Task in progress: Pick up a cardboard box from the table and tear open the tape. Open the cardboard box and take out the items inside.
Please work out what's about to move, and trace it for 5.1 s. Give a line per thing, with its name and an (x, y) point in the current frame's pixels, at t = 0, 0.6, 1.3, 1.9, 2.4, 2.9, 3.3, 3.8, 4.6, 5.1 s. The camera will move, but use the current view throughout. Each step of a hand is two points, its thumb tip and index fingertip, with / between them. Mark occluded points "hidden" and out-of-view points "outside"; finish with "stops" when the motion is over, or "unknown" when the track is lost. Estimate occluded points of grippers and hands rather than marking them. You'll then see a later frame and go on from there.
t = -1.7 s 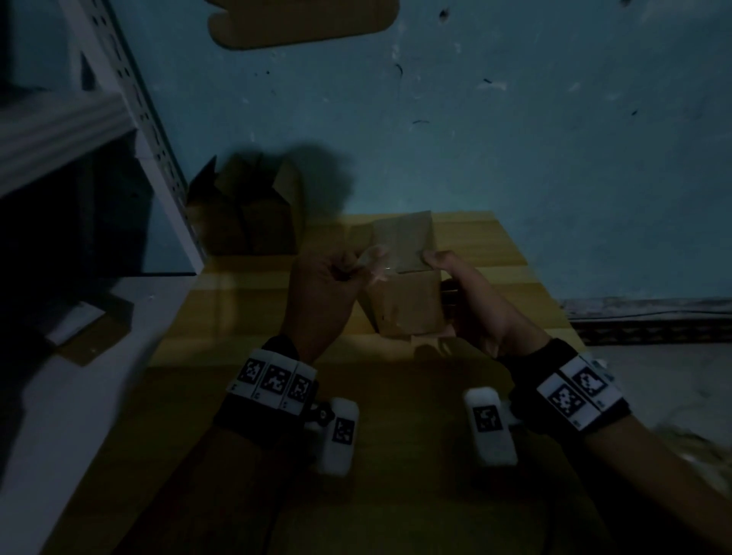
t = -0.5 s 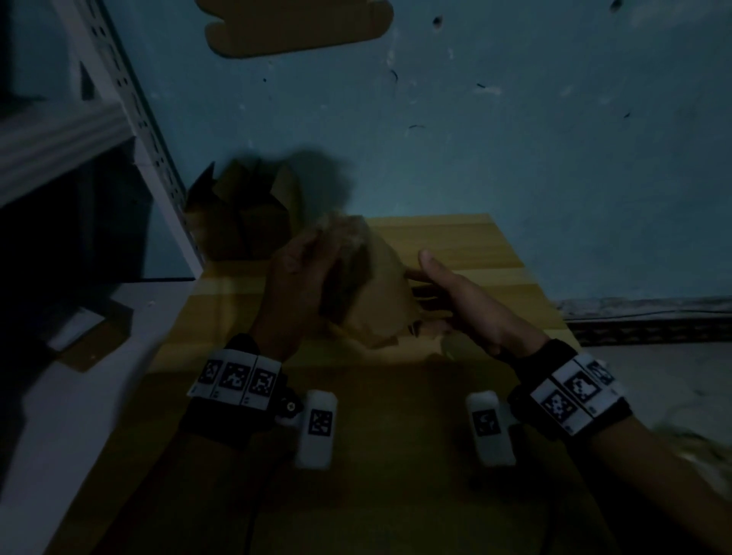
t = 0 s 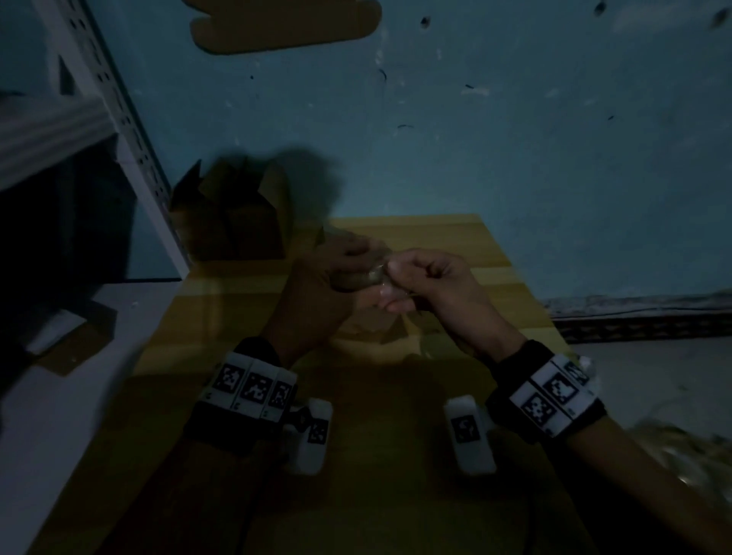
small brown cardboard box: (364, 292) (379, 289) (357, 284) (357, 285) (352, 277) (368, 265) (376, 269) (377, 269) (378, 284) (378, 285)
small clear tape scrap: (383, 278) (396, 286) (458, 305) (463, 305) hidden hidden hidden hidden hidden hidden
left hand: (389, 290)/(388, 259) (388, 330)/(391, 261) (335, 309)/(348, 269) (337, 313)/(349, 273) (321, 252)/(342, 268) (379, 321)/(345, 223) (383, 319)/(344, 228) (373, 309)/(336, 222) (375, 295)/(351, 236) (376, 297)/(359, 254)
right hand: (393, 269)/(380, 271) (407, 273)/(402, 272) (460, 310)/(465, 298) (479, 293)/(480, 281) (388, 282)/(391, 275) (398, 255)/(372, 280) (403, 255)/(382, 276) (415, 250)/(394, 272) (415, 255)/(401, 277) (411, 258)/(395, 278)

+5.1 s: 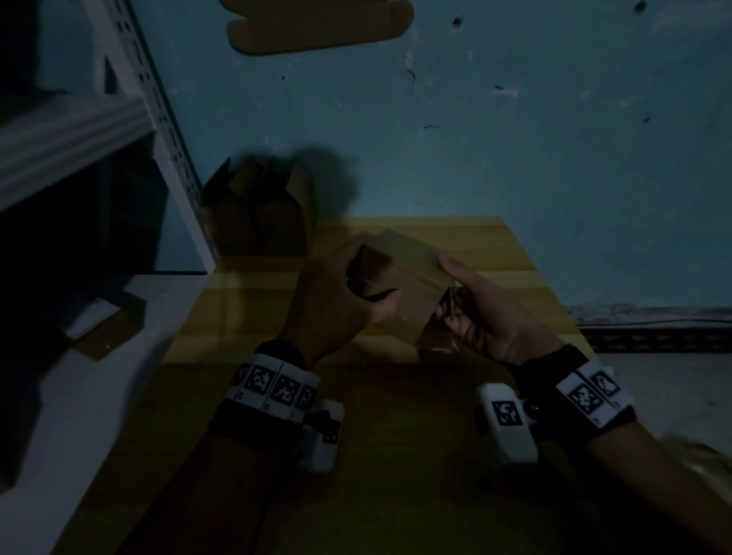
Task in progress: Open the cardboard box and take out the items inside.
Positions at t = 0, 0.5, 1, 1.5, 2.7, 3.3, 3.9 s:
small brown cardboard box: (404, 284) (403, 286) (405, 288) (403, 278) (418, 282) (398, 277) (389, 273)
long clear tape strip: hidden hidden hidden hidden (368, 264) (350, 262) (385, 273)
left hand: (403, 296)/(386, 252) (402, 301)/(390, 265) (392, 296)/(386, 280) (392, 278)/(363, 234) (355, 256)/(357, 260) (348, 246)/(344, 253) (377, 264)/(375, 265)
right hand: (438, 258)/(419, 278) (435, 262)/(416, 280) (438, 264)/(420, 281) (443, 251)/(419, 261) (462, 252)/(451, 274) (452, 250)/(422, 270) (409, 307)/(407, 257)

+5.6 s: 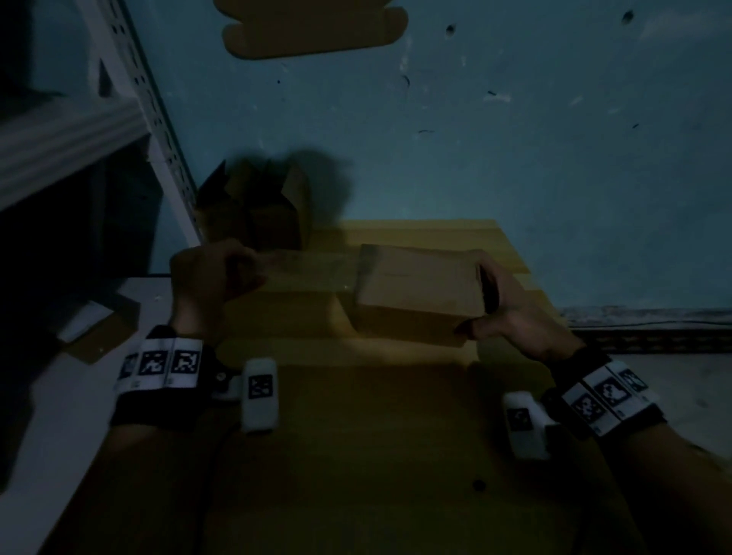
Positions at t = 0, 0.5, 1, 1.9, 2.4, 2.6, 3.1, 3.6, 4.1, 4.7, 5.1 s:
small brown cardboard box: (419, 292) (416, 290) (411, 291) (389, 284) (395, 289) (392, 289) (397, 292) (401, 287) (410, 274) (373, 291) (361, 256)
long clear tape strip: (307, 272) (334, 284) (350, 277) (348, 276) (371, 278) (363, 282) (362, 293) (366, 296) (379, 291) (376, 323) (391, 321)
left hand: (236, 245)/(237, 245) (291, 269)/(296, 288) (373, 264)/(355, 253) (356, 270)/(339, 299) (398, 277)/(359, 308) (388, 283)/(340, 310) (367, 284)/(370, 315) (367, 273)/(356, 306) (286, 244)/(292, 244) (341, 247)/(359, 269) (352, 257)/(337, 252)
right hand: (460, 331)/(450, 273) (457, 330)/(446, 270) (448, 335)/(438, 270) (398, 331)/(398, 246) (397, 336)/(404, 254) (398, 333)/(403, 258) (405, 339)/(405, 263) (406, 336)/(412, 255) (415, 326)/(426, 242) (403, 334)/(400, 246) (425, 278)/(428, 246)

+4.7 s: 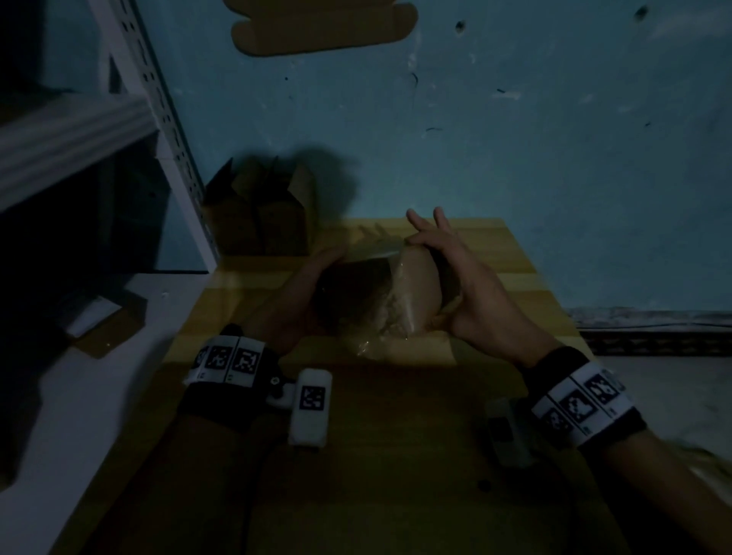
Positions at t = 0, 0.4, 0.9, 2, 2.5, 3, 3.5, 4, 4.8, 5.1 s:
small brown cardboard box: (380, 288) (368, 253) (386, 244) (389, 237) (392, 242) (389, 234) (393, 232) (392, 234) (370, 227) (381, 231)
long clear tape strip: (383, 320) (398, 319) (429, 339) (434, 330) (435, 333) (433, 325) (417, 315) (418, 318) (427, 308) (419, 313)
left hand: (348, 244)/(366, 267) (360, 254)/(344, 249) (398, 264)/(368, 247) (386, 279)/(364, 256) (390, 280)/(381, 257) (386, 274)/(366, 251) (394, 276)/(378, 245) (395, 273)/(375, 244) (380, 258)/(351, 238) (383, 271)/(366, 246)
right hand: (409, 332)/(408, 244) (432, 276)/(435, 244) (416, 290)/(420, 252) (422, 288)/(422, 242) (423, 288)/(425, 243) (440, 271)/(431, 239) (417, 281)/(424, 300) (420, 291)/(420, 296) (427, 267)/(423, 288) (406, 282)/(427, 314)

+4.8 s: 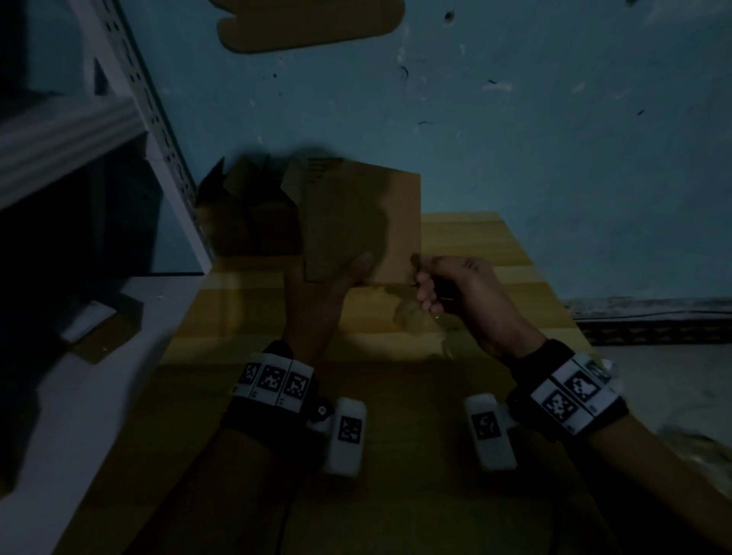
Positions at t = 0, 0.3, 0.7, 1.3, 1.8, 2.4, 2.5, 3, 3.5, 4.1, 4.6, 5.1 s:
small brown cardboard box: (361, 223) (372, 226) (362, 223) (359, 242) (358, 247) (358, 251) (356, 250) (366, 259) (366, 254) (359, 255) (356, 247) (349, 256)
long clear tape strip: (421, 303) (413, 309) (415, 308) (425, 268) (426, 270) (425, 288) (424, 285) (427, 257) (429, 241) (423, 254) (424, 258) (413, 268)
left hand: (371, 254)/(343, 235) (375, 267)/(358, 242) (365, 259)/(341, 234) (346, 244)/(343, 241) (349, 243)/(343, 249) (356, 247)/(337, 244) (352, 245)/(338, 244) (334, 246)/(361, 259) (328, 245)/(359, 258) (320, 245)/(345, 252) (316, 245)/(350, 247) (313, 248)/(340, 249)
right hand: (420, 262)/(417, 283) (400, 277)/(421, 309) (410, 277)/(426, 301) (434, 267)/(454, 286) (439, 260)/(430, 295) (415, 261)/(422, 302) (421, 262)/(423, 295) (432, 267)/(446, 292) (459, 236)/(456, 270) (425, 265)/(415, 279) (441, 261)/(447, 272) (430, 279)/(452, 287)

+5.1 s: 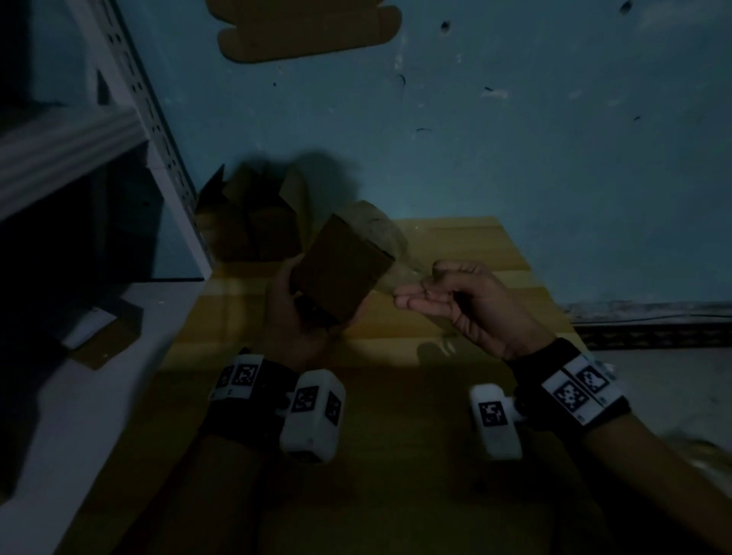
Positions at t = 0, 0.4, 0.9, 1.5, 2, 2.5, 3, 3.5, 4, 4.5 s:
small brown cardboard box: (347, 262) (348, 258) (349, 260) (321, 256) (330, 258) (336, 262) (341, 264) (349, 265) (365, 265) (367, 272)
long clear tape strip: (409, 275) (412, 275) (413, 282) (456, 246) (446, 259) (469, 280) (458, 289) (468, 288) hidden hidden
left hand: (311, 255)/(338, 255) (309, 250)/(337, 254) (309, 251)/(335, 254) (280, 246)/(304, 246) (291, 249)/(320, 251) (300, 253)/(325, 256) (305, 255)/(330, 261) (313, 256)/(338, 263) (333, 257)/(358, 267) (341, 259)/(356, 267)
right hand: (427, 285)/(448, 293) (422, 299)/(438, 306) (425, 303)/(438, 303) (463, 261)/(459, 265) (463, 286)/(453, 262) (462, 261)/(480, 284) (485, 262)/(468, 280) (478, 304)/(494, 291) (462, 239)/(450, 248) (410, 294)/(421, 284)

